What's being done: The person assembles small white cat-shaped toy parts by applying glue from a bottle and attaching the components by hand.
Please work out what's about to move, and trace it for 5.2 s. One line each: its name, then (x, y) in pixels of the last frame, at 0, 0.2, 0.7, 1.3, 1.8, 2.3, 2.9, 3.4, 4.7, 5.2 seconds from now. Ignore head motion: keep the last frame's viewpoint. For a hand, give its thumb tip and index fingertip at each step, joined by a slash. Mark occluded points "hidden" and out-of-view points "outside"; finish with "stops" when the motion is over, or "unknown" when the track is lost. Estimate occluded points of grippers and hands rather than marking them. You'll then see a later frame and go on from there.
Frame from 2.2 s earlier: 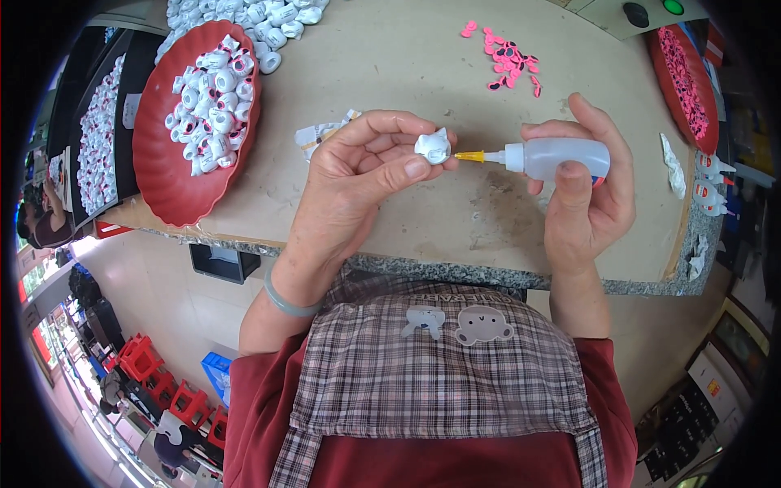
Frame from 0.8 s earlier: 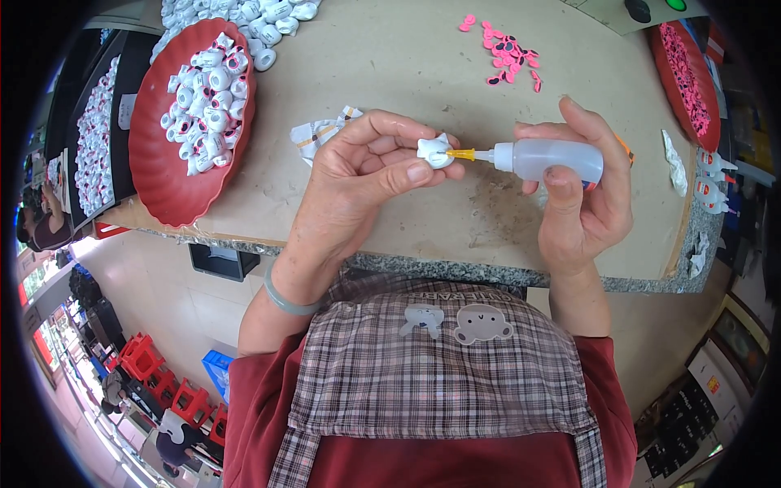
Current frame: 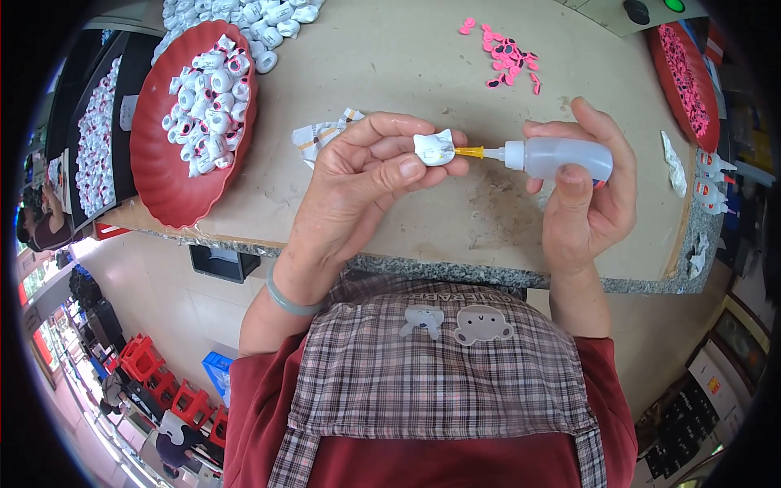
glue bottle with yellow nozzle: (553, 159) (552, 158) (551, 156) (543, 157) (564, 147) (561, 103) (524, 85) (538, 134) (510, 159) (500, 159)
white cat-shaped toy head: (433, 148) (435, 148) (431, 145) (427, 141) (430, 145) (406, 148) (405, 151) (428, 150) stops
pink toy sunglasses: (495, 82) (495, 82) (495, 82) (495, 82) (495, 82) (495, 82) (491, 82) (456, 165) (437, 159) (434, 159)

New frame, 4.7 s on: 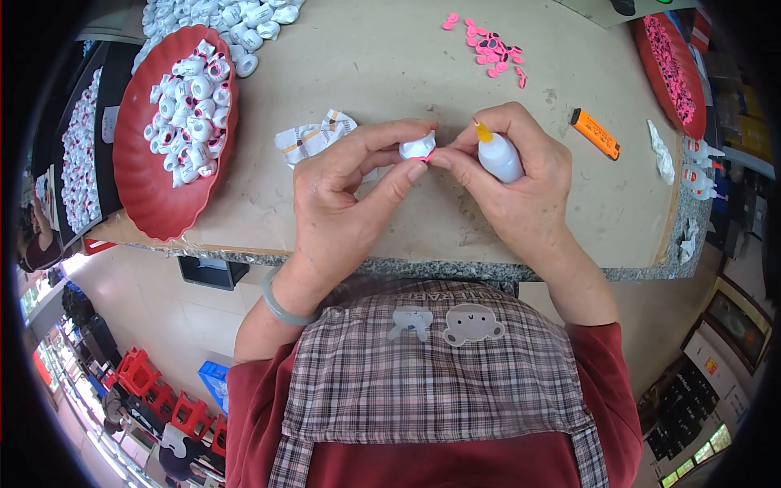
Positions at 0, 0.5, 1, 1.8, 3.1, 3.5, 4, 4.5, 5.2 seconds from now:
glue bottle with yellow nozzle: (498, 155) (488, 155) (489, 143) (528, 115) (533, 116) (536, 118) (541, 112) (551, 125) (532, 131)
white cat-shaped toy head: hidden hidden hidden hidden hidden (415, 75) (417, 125) (418, 130) (419, 135)
pink toy sunglasses: (425, 159) (421, 159) (417, 166) (398, 164) hidden hidden hidden hidden hidden
left hand: (419, 167)/(420, 129) (420, 164)/(421, 132) (414, 168)/(417, 132) (390, 168)/(410, 130) outside (401, 74)/(420, 46) (387, 122)/(418, 95) (407, 146)/(414, 109) (413, 153)/(418, 115)
right hand: (438, 154)/(473, 138) (429, 157)/(463, 139) (432, 154)/(457, 132) (481, 112)/(484, 115) (489, 110)/(491, 118) (530, 97)/(522, 76) (524, 117)/(528, 80) (567, 121)/(566, 67) (537, 128)/(543, 70)

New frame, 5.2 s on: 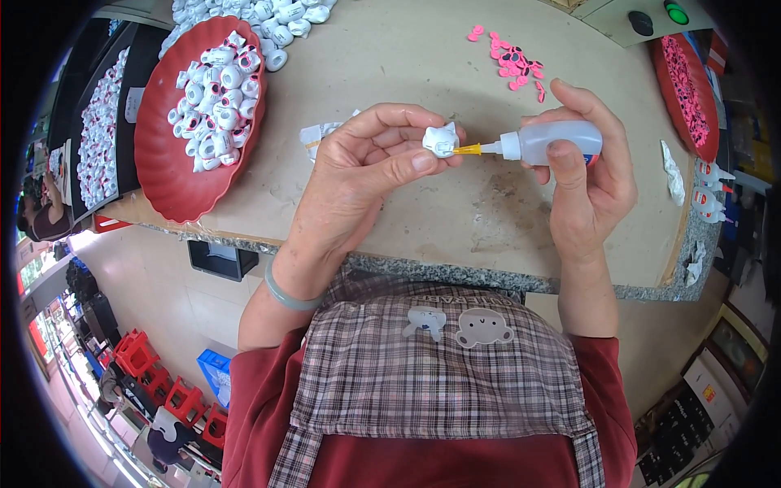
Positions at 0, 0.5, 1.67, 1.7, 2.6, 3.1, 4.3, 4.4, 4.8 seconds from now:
glue bottle with yellow nozzle: (548, 144) (547, 144) (557, 138) (557, 138) (553, 137) (551, 138) (575, 101) (583, 109) (548, 96)
left hand: (435, 157)/(441, 122) (436, 160)/(441, 129) (429, 150)/(437, 114) (429, 150)/(437, 114) (421, 144)/(433, 109) (427, 149)/(436, 113) (416, 152)/(431, 122) stops
right hand: (552, 141)/(561, 87) (547, 143)/(560, 88) (564, 133)/(575, 84) (564, 133)/(574, 84) (553, 133)/(566, 85) (552, 135)/(566, 85) (553, 94)/(567, 78) (546, 98)/(559, 86) (532, 93)/(534, 83)

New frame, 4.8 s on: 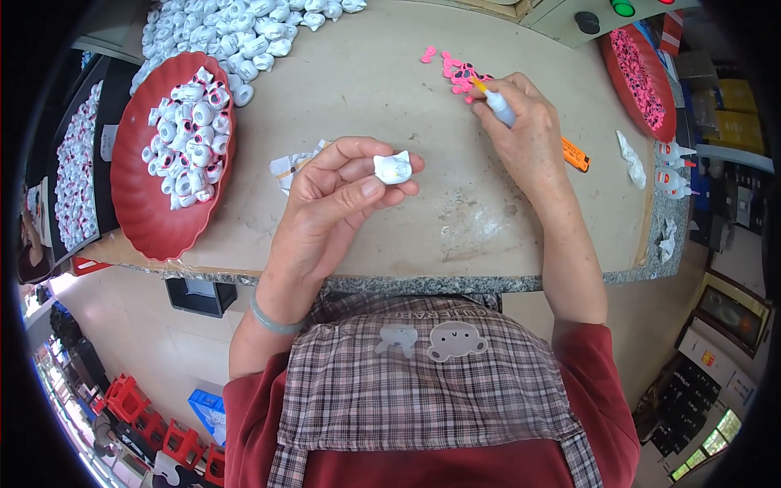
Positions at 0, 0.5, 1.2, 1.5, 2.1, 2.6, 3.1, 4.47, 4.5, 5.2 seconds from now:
glue bottle with yellow nozzle: (499, 106) (501, 108) (513, 148) (504, 155) (507, 146) (493, 155) (491, 157) (493, 167) (490, 169) (473, 178)
white cat-shaped toy head: (393, 168) (391, 168) (411, 166) (412, 168) (415, 167) (418, 170) (421, 173) (406, 160) (406, 160) (414, 167)
pink toy sunglasses: (471, 99) (471, 100) (461, 153) (451, 169) (458, 159) (439, 178) (435, 180) (417, 170) (418, 170) (425, 176)
left hand: (379, 180)/(389, 151) (377, 180)/(389, 148) (403, 178)/(410, 144) (408, 180)/(411, 147) (407, 175)/(412, 148) (418, 185)/(418, 152) (420, 188)/(423, 156) (404, 174)/(410, 139) (403, 174)/(410, 140) (411, 184)/(417, 151)
right hand: (484, 105)/(485, 96) (482, 98)/(478, 89) (473, 153)/(465, 145) (461, 168)/(458, 159) (471, 157)/(483, 144) (455, 173)/(470, 158) (448, 173)/(466, 162) (443, 177)/(453, 152) (442, 176)/(450, 151) (436, 173)/(440, 157)

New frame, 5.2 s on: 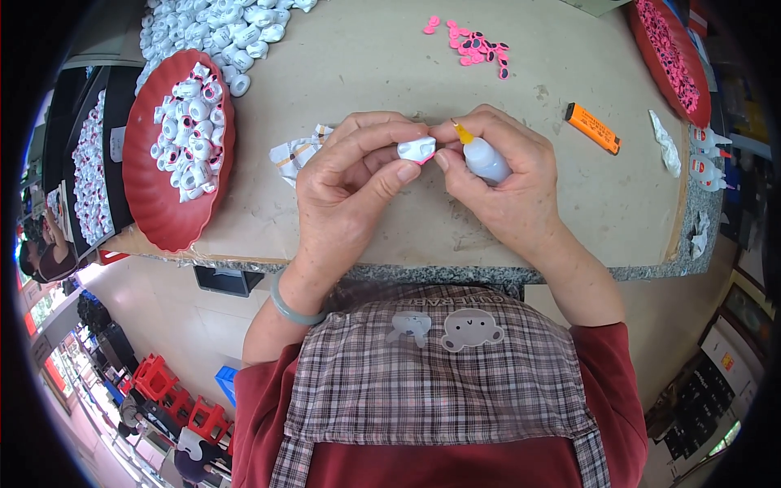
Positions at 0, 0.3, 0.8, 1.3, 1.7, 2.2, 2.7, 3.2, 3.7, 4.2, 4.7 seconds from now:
glue bottle with yellow nozzle: (484, 160) (488, 157) (489, 154) (504, 133) (493, 132) (441, 173) (406, 145) (385, 191) (387, 201) (396, 212) (411, 239)
white checked cloth: (297, 155) (297, 155) (297, 155) (297, 155) (325, 164) (329, 167) (348, 182) (329, 179) (334, 184) (340, 199) (329, 180)
left hand: (414, 168)/(418, 131) (415, 163)/(416, 124) (419, 161)/(423, 124) (178, 155)/(172, 117) (307, 171)/(302, 152) (305, 169)/(300, 161) (322, 187)/(321, 170) (318, 187)/(324, 168) (314, 194)/(322, 173) (322, 200)/(319, 192) (306, 196)/(307, 183)
right hand: (443, 155)/(446, 137) (445, 152)/(448, 134) (446, 149)/(447, 129) (465, 137)/(459, 102) (463, 141)/(443, 96) (407, 185)/(387, 148) (361, 166)/(357, 137) (371, 190)/(376, 159) (370, 196)/(370, 187) (366, 213)/(371, 195) (384, 221)/(378, 229)

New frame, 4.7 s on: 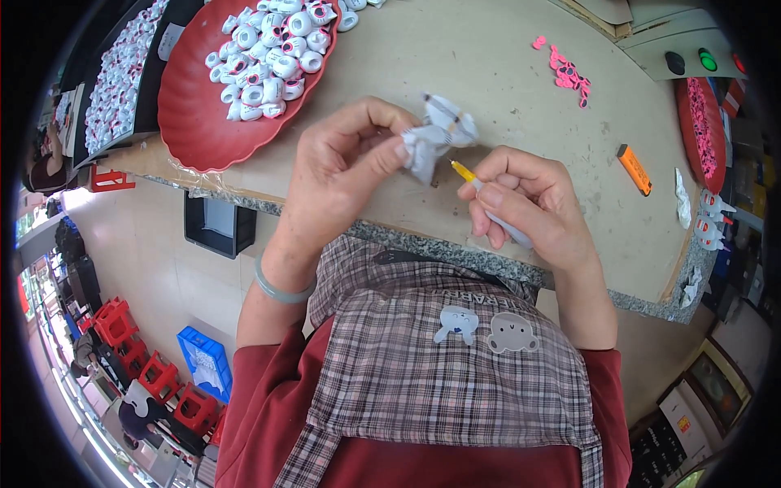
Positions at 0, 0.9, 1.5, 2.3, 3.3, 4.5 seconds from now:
glue bottle with yellow nozzle: (503, 213) (492, 207) (511, 190) (556, 159) (589, 162) (607, 177)
white checked cloth: (436, 137) (453, 136) (439, 120) (453, 110) stops
left hand: (412, 143)/(415, 131) (426, 145)/(392, 120) (397, 139)/(424, 124) outside (480, 116)/(502, 92) unknown
right hand: (483, 190)/(468, 198) (475, 189)/(463, 188) (496, 188)/(486, 183) (540, 169)/(550, 128) (598, 160)/(584, 128) (630, 174)/(625, 126)

